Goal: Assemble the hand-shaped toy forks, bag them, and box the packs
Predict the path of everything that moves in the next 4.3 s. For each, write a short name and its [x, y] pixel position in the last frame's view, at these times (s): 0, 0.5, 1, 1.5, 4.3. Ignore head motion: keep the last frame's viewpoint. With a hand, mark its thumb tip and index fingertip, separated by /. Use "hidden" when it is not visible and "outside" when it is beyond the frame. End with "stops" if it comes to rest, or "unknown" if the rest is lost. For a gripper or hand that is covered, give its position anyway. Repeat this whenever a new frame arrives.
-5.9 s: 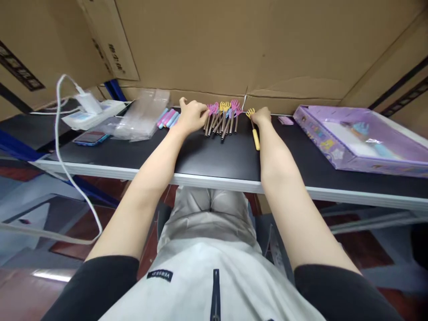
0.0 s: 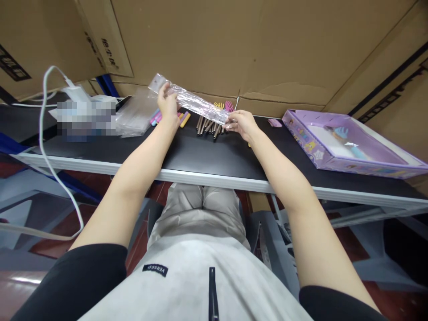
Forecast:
yellow hand-shaped toy fork: [249, 135] [249, 135] [249, 135] [249, 135] [240, 116]
clear plastic bag: [191, 101] [193, 102] [188, 106] [185, 113] [164, 110]
left hand: [182, 79]/[178, 85] [181, 83]/[181, 89] [217, 129]/[223, 102] [208, 120]/[217, 119] [192, 118]/[196, 119]
right hand: [225, 119]/[230, 115] [223, 118]/[225, 115] [221, 120]/[224, 117] [213, 122]/[220, 119] [247, 116]/[254, 117]

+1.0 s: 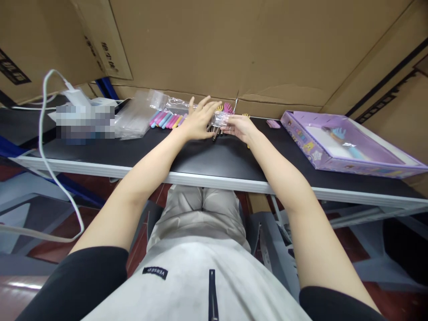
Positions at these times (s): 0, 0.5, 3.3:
yellow hand-shaped toy fork: [247, 127] [247, 127] [239, 118]
clear plastic bag: [187, 109] [184, 115] [163, 112]
left hand: [216, 131]/[222, 104] [207, 122]/[216, 120] [191, 120]/[195, 121]
right hand: [220, 122]/[223, 119] [213, 124]/[219, 121] [246, 118]/[253, 119]

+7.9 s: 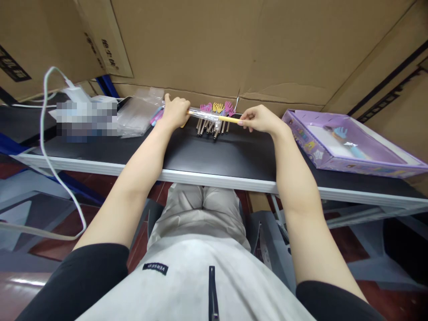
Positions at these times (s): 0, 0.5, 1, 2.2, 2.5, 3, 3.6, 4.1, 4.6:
yellow hand-shaped toy fork: [207, 115] [202, 114] [202, 115] [209, 115] [208, 115] [208, 114] [207, 119] [225, 133] [229, 117]
clear plastic bag: [186, 111] [190, 114] [190, 114] [195, 111] [194, 112] [196, 114] [199, 117] [216, 126] [235, 111]
left hand: [189, 115]/[194, 111] [193, 117]/[199, 117] [193, 116]/[197, 117] [186, 114]/[185, 100] [184, 114]/[184, 108] [186, 115]/[187, 112] [184, 113]/[189, 109] [199, 119]/[209, 118] [210, 110]/[213, 101]
right hand: [233, 125]/[238, 126] [221, 126]/[229, 123] [223, 128]/[233, 125] [231, 125]/[239, 122] [231, 124]/[240, 122] [233, 123]/[240, 122] [222, 124]/[233, 127] [212, 126]/[221, 131] [226, 114]/[227, 114]

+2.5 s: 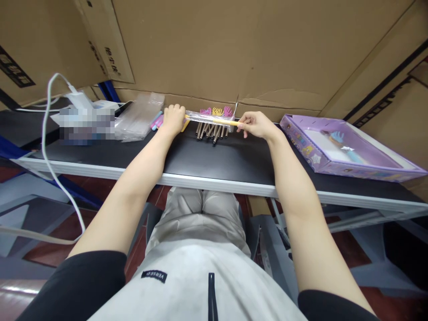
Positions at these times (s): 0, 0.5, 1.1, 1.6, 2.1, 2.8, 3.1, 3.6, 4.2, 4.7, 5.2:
yellow hand-shaped toy fork: [207, 119] [207, 119] [206, 124] [224, 137] [228, 122] [225, 121] [217, 122] [197, 125] [196, 129] stops
clear plastic bag: [194, 117] [196, 119] [199, 121] [215, 131] [233, 116] [232, 117] [224, 117] [203, 123] [202, 128] stops
small purple label card: hidden hidden hidden hidden hidden hidden hidden [271, 126] [271, 126] [270, 126] [275, 119]
left hand: [184, 118]/[184, 113] [186, 119]/[187, 116] [184, 117]/[189, 114] [199, 124]/[208, 122] [209, 115]/[212, 106] [217, 134]/[226, 119] [209, 127]/[219, 118] [194, 128]/[202, 117] [190, 134]/[198, 125] stops
right hand: [230, 129]/[238, 127] [232, 128]/[239, 127] [221, 129]/[232, 132] [211, 131]/[220, 135] [225, 119]/[226, 118] [219, 125]/[218, 121] [220, 118]/[219, 121] [277, 127]/[276, 125] [270, 128]/[273, 128] [273, 128]/[274, 125] [276, 121]/[276, 118]

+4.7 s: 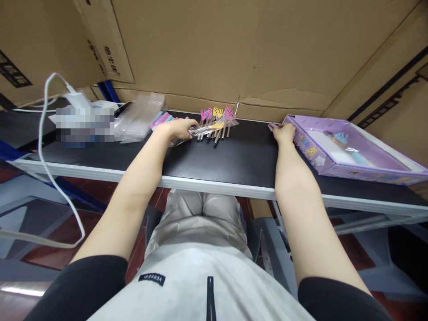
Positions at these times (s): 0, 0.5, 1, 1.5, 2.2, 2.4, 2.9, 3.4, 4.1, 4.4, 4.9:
yellow hand-shaped toy fork: [196, 130] [195, 130] [195, 132] [184, 132] stops
clear plastic bag: [203, 129] [202, 129] [203, 130] [191, 132] stops
small purple label card: [272, 127] [277, 119] [242, 102] [232, 113] [231, 119] [233, 121] [241, 112] [241, 112] [237, 119] [236, 120] [235, 122]
left hand: [189, 138]/[197, 128] [189, 137]/[198, 128] [199, 135]/[205, 124] [222, 112]/[228, 109] [225, 131]/[223, 120] [224, 132]/[223, 122] [230, 132]/[229, 120] [230, 135]/[233, 120] [234, 136]/[232, 115] [230, 135]/[231, 116] [230, 136]/[230, 117]
right hand: [275, 129]/[276, 126] [279, 121]/[278, 118] [237, 103]/[239, 99] [226, 119]/[231, 113] [232, 127]/[234, 126] [234, 128]/[236, 126] [236, 119]/[245, 118] [237, 121]/[246, 118] [235, 127]/[236, 118] [235, 123]/[233, 118] [235, 125]/[233, 114]

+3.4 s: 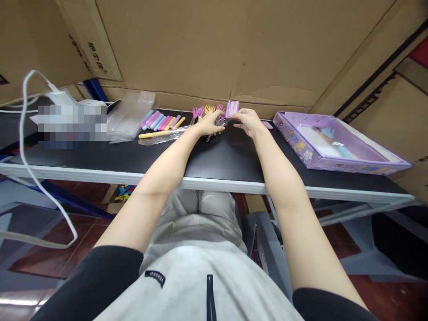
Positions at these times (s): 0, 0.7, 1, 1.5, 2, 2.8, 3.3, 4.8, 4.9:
small purple label card: [232, 109] [228, 116] [227, 117] [226, 119] [225, 120] [223, 120] stops
left hand: [222, 132]/[225, 117] [226, 133]/[224, 112] [223, 132]/[222, 113] [222, 133]/[222, 114] [223, 134]/[225, 115] [224, 133]/[225, 114] [220, 130]/[223, 114] [211, 128]/[212, 115] unknown
right hand: [229, 118]/[237, 115] [227, 124]/[227, 115] [227, 120]/[224, 115] [227, 122]/[225, 111] [226, 122]/[229, 120] stops

